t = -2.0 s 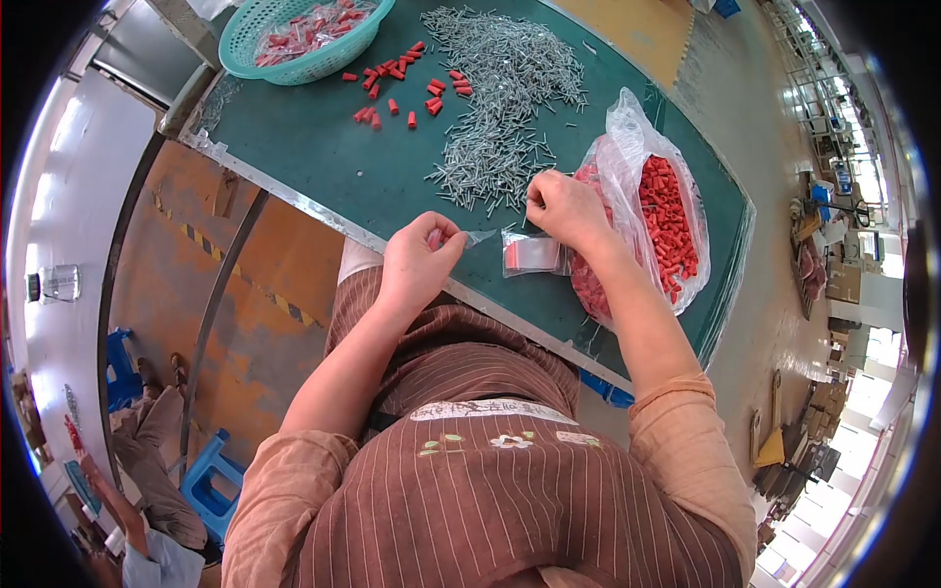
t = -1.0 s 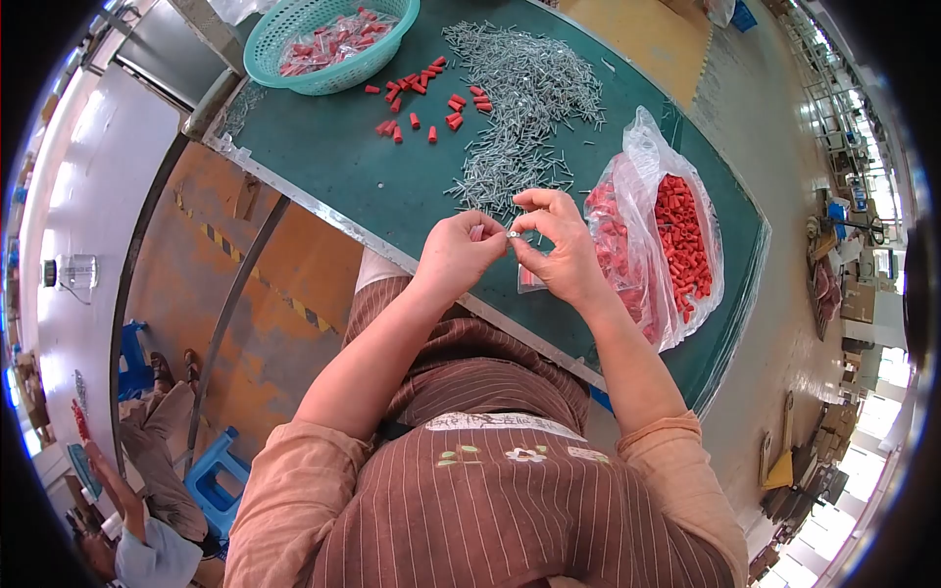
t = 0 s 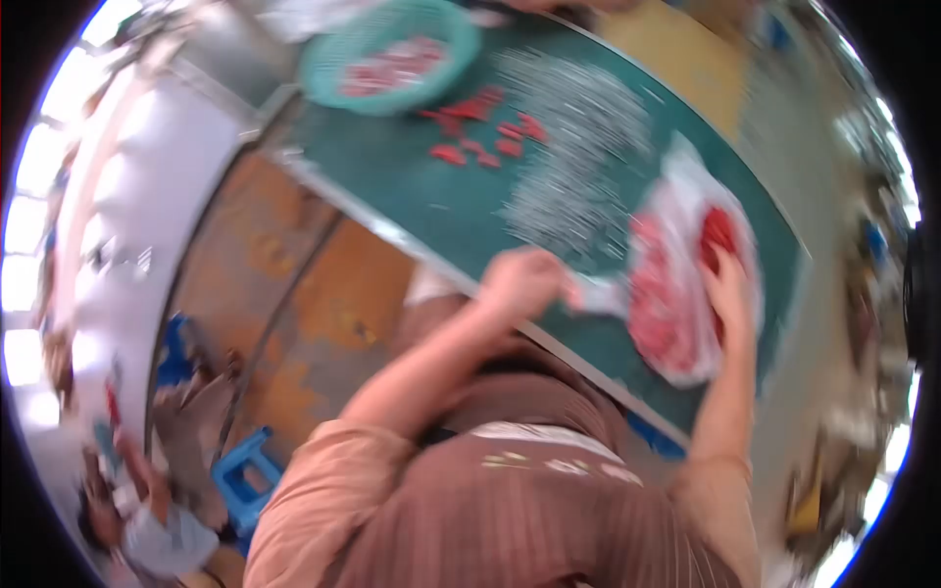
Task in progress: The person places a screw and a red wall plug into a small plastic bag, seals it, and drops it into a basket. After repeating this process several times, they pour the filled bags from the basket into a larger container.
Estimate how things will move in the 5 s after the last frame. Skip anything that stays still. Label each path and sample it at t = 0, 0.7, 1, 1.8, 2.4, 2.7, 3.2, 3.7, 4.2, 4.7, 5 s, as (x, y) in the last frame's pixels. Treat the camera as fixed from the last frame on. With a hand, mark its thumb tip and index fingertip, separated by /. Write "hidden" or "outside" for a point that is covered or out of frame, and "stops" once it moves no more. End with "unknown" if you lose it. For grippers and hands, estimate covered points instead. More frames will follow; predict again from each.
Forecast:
small clear zip bag: (570, 285) (554, 266) (578, 265) (578, 272) (579, 284) (576, 285) (567, 296) (578, 294) (573, 299) (580, 292) (581, 292)
folded bunch of small zip bags: hidden hidden (546, 258) (553, 269) (555, 273) (550, 271) (549, 277) (548, 282) (538, 288) (534, 282) (532, 278)
red wall plug: hidden hidden (611, 272) (579, 272) (582, 281) (576, 286) (566, 296) (574, 301) (569, 306) (579, 299) (582, 297)
red wall plug: hidden hidden hidden hidden (589, 282) (583, 280) (582, 288) (580, 296) (576, 301) (582, 288) (580, 288)
left hand: (557, 276)/(555, 278) (542, 265)/(540, 261) (565, 265)/(556, 264) (573, 275)/(565, 274) (581, 278)/(566, 281) (573, 276)/(564, 279) (573, 278)/(567, 288) (577, 291)/(571, 292) (568, 301)/(562, 302) (573, 287)/(567, 286) (572, 278)/(569, 276)
right hand: (708, 260)/(713, 251) (716, 244)/(714, 241) (619, 280)/(618, 268) (588, 285)/(592, 280) (586, 284)/(592, 271) (583, 291)/(589, 279) (579, 298)/(583, 285) (591, 295)/(595, 286) (614, 294)/(615, 283) (594, 289)/(593, 288) (596, 288)/(597, 288)

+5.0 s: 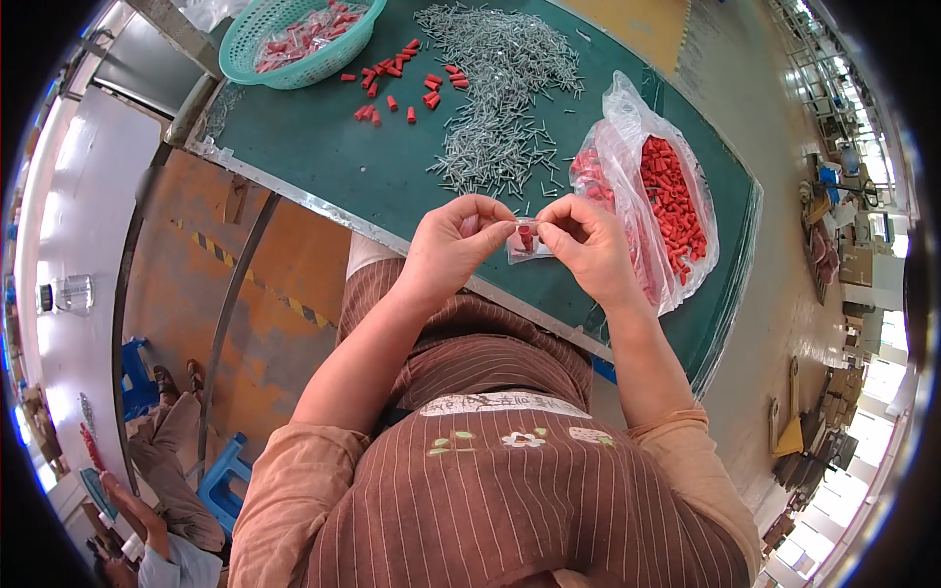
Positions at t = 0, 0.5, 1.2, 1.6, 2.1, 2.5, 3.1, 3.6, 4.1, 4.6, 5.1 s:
small clear zip bag: (525, 235) (523, 233) (510, 215) (528, 230) (626, 263) (769, 342) hidden hidden hidden hidden hidden
folded bunch of small zip bags: (469, 226) (473, 224) hidden hidden (573, 270) (586, 273) (576, 264) (520, 259) (511, 248) (499, 242) (490, 238)
red wall plug: (526, 241) (522, 236) hidden hidden (625, 263) (766, 341) hidden hidden hidden hidden hidden
red wall plug: (523, 231) (523, 230) hidden hidden (634, 256) (770, 340) hidden hidden hidden hidden hidden
left hand: (513, 222)/(509, 220) (511, 223)/(510, 223) (499, 243)/(494, 226) (508, 251)/(513, 225) (610, 281)/(606, 281) (594, 272)/(604, 263) (579, 235)/(586, 221) (529, 234)/(544, 223) (538, 248)/(534, 243) (528, 263)/(522, 257) (526, 243)/(519, 248)
right hand: (541, 229)/(542, 229) (535, 229)/(534, 224) (525, 210)/(528, 211) (555, 200)/(541, 200) (651, 261)/(643, 266) (773, 351)/(770, 348) (595, 279)/(606, 259) (552, 238)/(552, 242) (557, 234)/(538, 250) (541, 251)/(542, 253) (542, 249)/(556, 237)

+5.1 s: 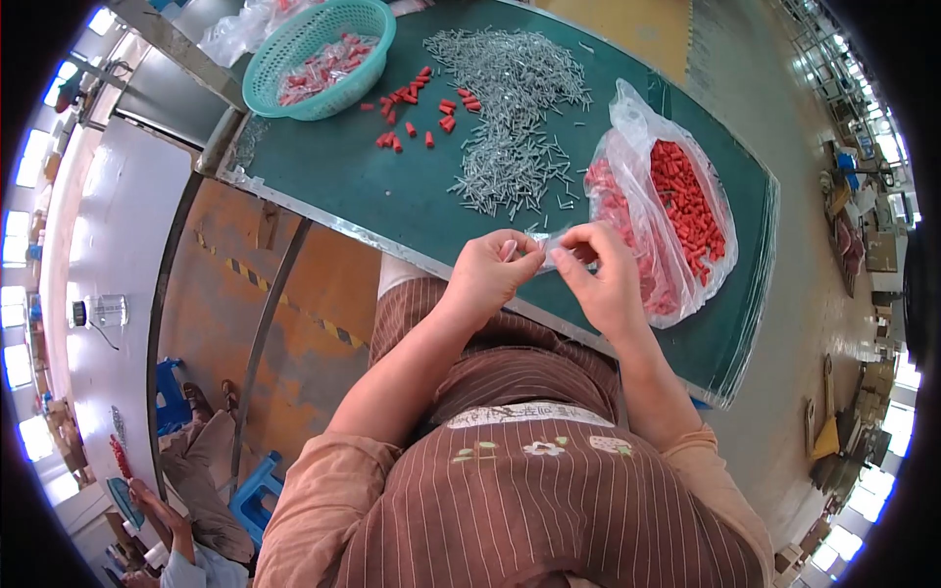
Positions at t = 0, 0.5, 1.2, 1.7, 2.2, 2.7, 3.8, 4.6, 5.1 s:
small clear zip bag: (548, 251) (548, 248) (540, 244) (540, 243) (546, 248) (531, 258) (505, 243) (527, 235) (530, 226)
folded bunch of small zip bags: (507, 250) (520, 261) (517, 261) (517, 260) (511, 259) (506, 261) (467, 244) (499, 225) (489, 214)
silver screws: hidden hidden hidden hidden hidden hidden (545, 189) (529, 231) (532, 227)
left hand: (541, 253)/(536, 258) (550, 268)/(539, 272) (549, 270)/(538, 270) (548, 269)/(539, 270) (548, 262)/(537, 265) (524, 260)/(520, 264) (494, 244)/(488, 247) (523, 230)/(519, 234) (517, 218)/(514, 225)
right hand: (556, 257)/(569, 245) (556, 263)/(555, 255) (555, 262)/(552, 254) (555, 262)/(553, 256) (555, 262)/(552, 256) (542, 273)/(537, 263) (553, 187)/(557, 188) (539, 236)/(538, 222) (552, 227)/(546, 223)

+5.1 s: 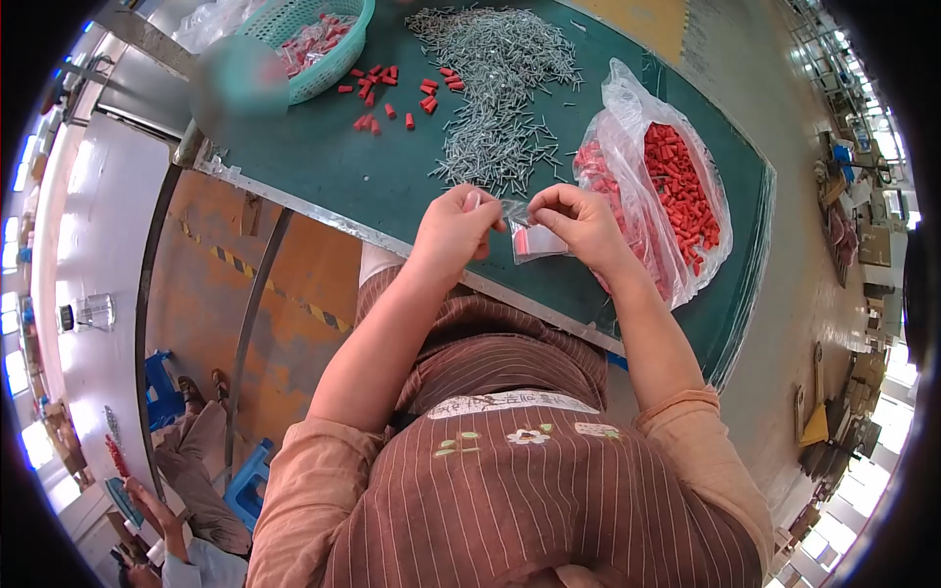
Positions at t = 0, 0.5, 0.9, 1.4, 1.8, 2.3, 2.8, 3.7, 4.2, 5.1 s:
small clear zip bag: (515, 213) (510, 212) (521, 230) (530, 219) (546, 227) (542, 229) (542, 237) (560, 236) (562, 255) (567, 242)
folded bunch of small zip bags: (470, 201) (471, 203) (486, 218) (501, 208) (516, 216) (512, 216) (510, 215) (521, 235) stops
red wall plug: hidden hidden hidden (651, 182) (554, 222) (542, 224) (548, 229) (559, 237) (558, 264) (565, 242)
red wall plug: hidden hidden hidden hidden hidden (565, 221) (543, 223) (565, 233) (569, 253) (570, 240)
left hand: (500, 205)/(497, 213) (491, 212)/(490, 218) (511, 222)/(507, 226) (514, 211)/(508, 221) (539, 219)/(530, 221) (535, 222)/(526, 228) (541, 221)/(534, 229) (546, 240)/(540, 238) (548, 246)/(542, 250) (556, 244)/(553, 241)
right hand: (538, 214)/(531, 210) (648, 174)/(653, 166) (658, 196)/(658, 189) (655, 196)/(652, 182) (563, 230)/(556, 210) (570, 231)/(561, 196) (557, 243)/(555, 228) (580, 251)/(583, 241) (581, 240)/(584, 232) (575, 247)/(573, 220)

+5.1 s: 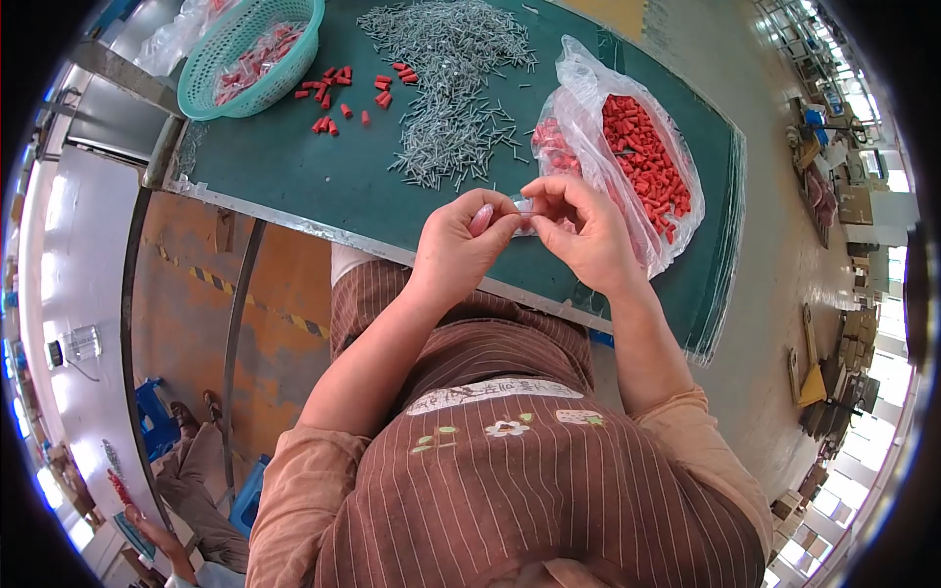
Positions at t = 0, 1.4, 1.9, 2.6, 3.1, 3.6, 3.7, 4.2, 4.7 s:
small clear zip bag: (526, 218) (567, 223) (723, 249) hidden hidden hidden hidden hidden hidden
small clear zip bag: hidden hidden hidden (543, 224) (525, 212) (531, 222) (527, 222) (513, 202) (510, 207)
folded bunch of small zip bags: (481, 219) (522, 231) (522, 232) (523, 233) (507, 231) (491, 229) stops
red wall plug: (525, 218) (568, 233) (717, 251) hidden hidden hidden hidden hidden hidden
red wall plug: (529, 215) (571, 215) (725, 244) hidden hidden hidden hidden hidden hidden
left hand: (516, 220)/(513, 218) (557, 235)/(552, 239) (536, 230)/(546, 226) (544, 215)/(555, 196) (495, 213)/(509, 204) (509, 233)/(511, 218) (506, 232)/(507, 222) (514, 230)/(506, 233) (516, 233)/(508, 235)
right hand: (535, 221)/(530, 194) (588, 207)/(587, 197) (739, 249)/(741, 243) (552, 235)/(556, 222) (543, 211)/(541, 222) (544, 210)/(541, 219) (541, 211)/(538, 220) (521, 225)/(523, 218) (525, 226)/(523, 221)

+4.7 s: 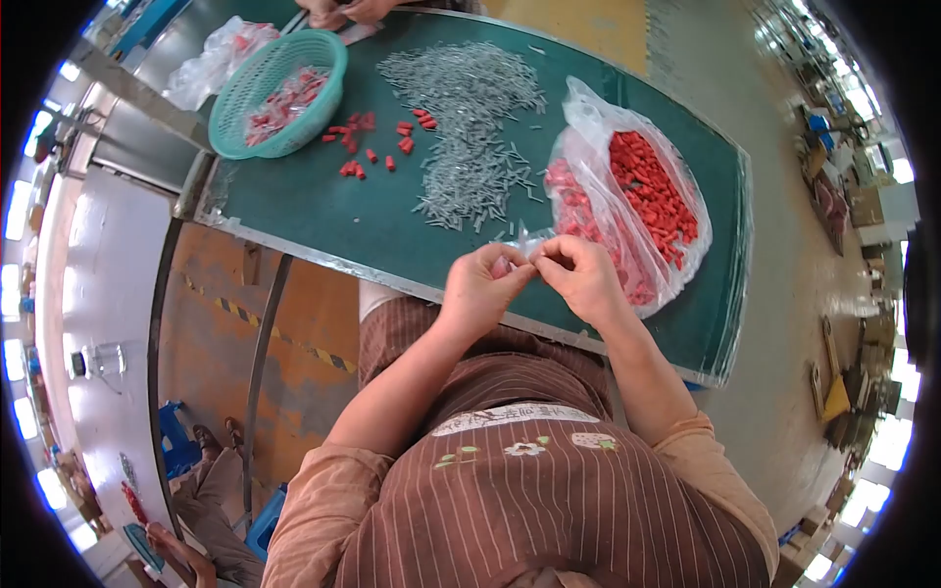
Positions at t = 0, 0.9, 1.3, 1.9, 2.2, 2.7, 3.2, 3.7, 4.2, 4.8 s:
small clear zip bag: (525, 245) (525, 246) (535, 256) (511, 252) (494, 253) (470, 252) (473, 258) (473, 257) (489, 239) (505, 239)
folded bunch of small zip bags: (501, 266) (505, 265) (506, 265) (486, 266) (467, 262) (438, 263) (442, 263) (439, 261) (466, 240) (481, 232)
left hand: (531, 269)/(524, 271) (533, 265)/(522, 262) (530, 262)/(524, 264) (506, 261)/(504, 263) (483, 254)/(481, 254) (457, 256)/(453, 257) (462, 258)/(457, 260) (464, 258)/(457, 260) (484, 242)/(475, 246) (501, 235)/(493, 238)
right hand: (539, 262)/(538, 258) (538, 255)/(545, 256) (545, 263)/(544, 261) (520, 261)/(521, 258) (510, 257)/(509, 253) (513, 208)/(515, 205) (522, 215)/(524, 212) (516, 221)/(517, 222) (512, 215)/(510, 210) (513, 242)/(510, 228)

